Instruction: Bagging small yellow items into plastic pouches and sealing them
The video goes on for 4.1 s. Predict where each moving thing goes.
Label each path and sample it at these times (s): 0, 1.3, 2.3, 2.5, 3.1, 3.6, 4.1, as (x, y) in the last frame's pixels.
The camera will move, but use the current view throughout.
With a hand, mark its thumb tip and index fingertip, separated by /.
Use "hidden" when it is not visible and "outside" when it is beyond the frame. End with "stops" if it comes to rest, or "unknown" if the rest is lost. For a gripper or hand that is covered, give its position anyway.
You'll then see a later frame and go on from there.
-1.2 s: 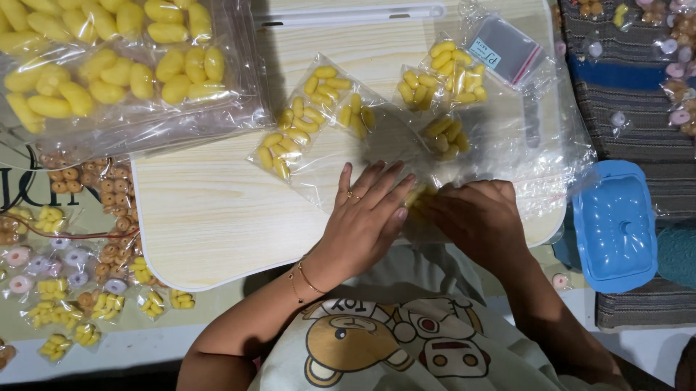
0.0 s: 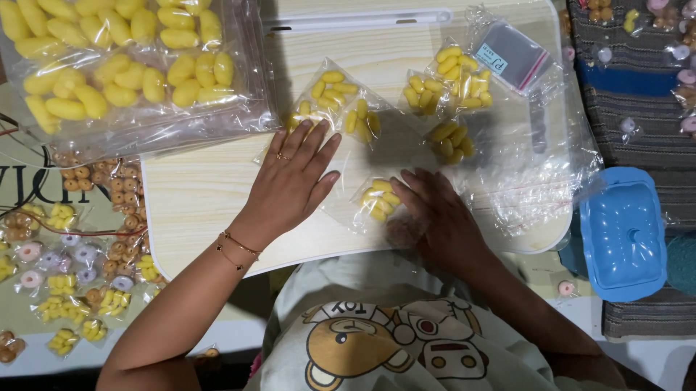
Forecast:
small pouch of yellow pieces: (380, 201) (341, 163) (345, 140) (346, 140) (344, 142) (347, 132) (347, 133)
right hand: (392, 228)/(393, 180) (360, 197)/(343, 174) (353, 179)/(361, 153) (358, 173)/(385, 150) (366, 183)/(365, 150) (356, 187)/(355, 149) (362, 180)/(368, 129)

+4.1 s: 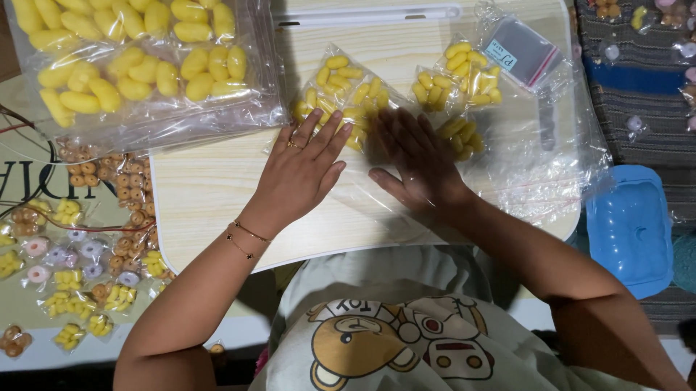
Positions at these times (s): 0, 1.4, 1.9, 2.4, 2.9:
left hand: (342, 166)/(351, 128) (342, 165)/(350, 143) stops
right hand: (369, 176)/(376, 125) (372, 191)/(361, 157) (393, 198)/(371, 161) (458, 192)/(441, 177) (512, 103)/(501, 101)

